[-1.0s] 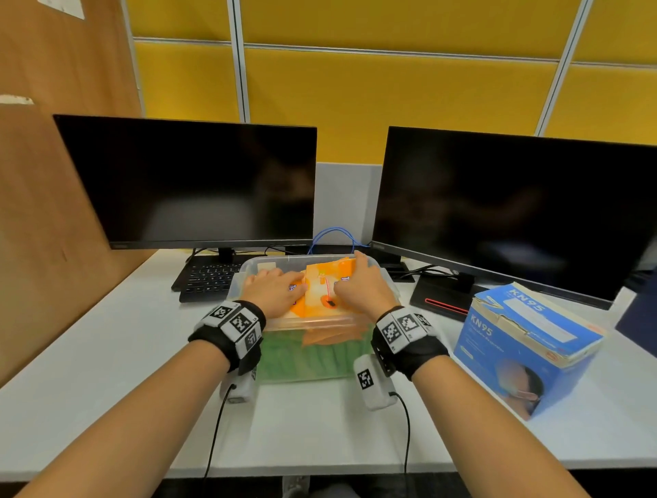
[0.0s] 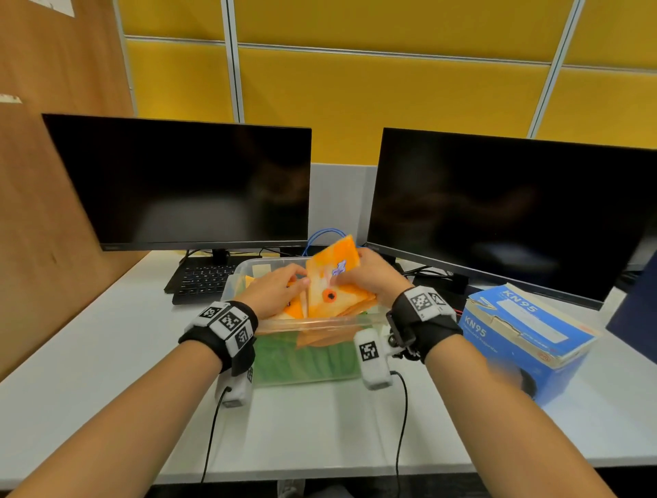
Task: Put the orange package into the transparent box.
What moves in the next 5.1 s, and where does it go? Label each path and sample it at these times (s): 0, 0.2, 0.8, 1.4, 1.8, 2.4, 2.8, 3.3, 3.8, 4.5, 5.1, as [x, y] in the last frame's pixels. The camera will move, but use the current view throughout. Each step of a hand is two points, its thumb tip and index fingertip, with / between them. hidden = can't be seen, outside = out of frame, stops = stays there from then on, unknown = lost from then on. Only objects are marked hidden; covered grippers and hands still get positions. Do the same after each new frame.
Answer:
bunch of orange packages: [333, 279] [363, 259] [334, 289] [328, 292] [313, 270] stops
transparent plastic box: [306, 329] [306, 329] [306, 329] [306, 329] [308, 328] [290, 305] [302, 310] [312, 321] stops
blue KN95 mask box: [526, 342] [526, 342] [526, 342] [526, 342] [517, 354] [447, 333] [442, 330] [409, 324] [394, 320] [390, 319] [397, 314]
left hand: [310, 283]/[309, 277] [314, 297]/[315, 279] [317, 296]/[320, 278] [312, 281]/[315, 276] [316, 332]/[311, 327] [356, 277]/[347, 284] [249, 271]/[243, 269] [259, 306]/[250, 304] [268, 285]/[263, 278] [268, 281]/[262, 274] [326, 155]/[306, 144]
right hand: [328, 281]/[340, 264] [361, 240]/[366, 221] [332, 282]/[332, 270] [348, 280]/[344, 276] [474, 295]/[476, 278] [452, 301]/[462, 288] [453, 297]/[461, 284] [425, 292]/[428, 278] [400, 291]/[406, 277] [396, 292]/[405, 281] [353, 152]/[358, 134]

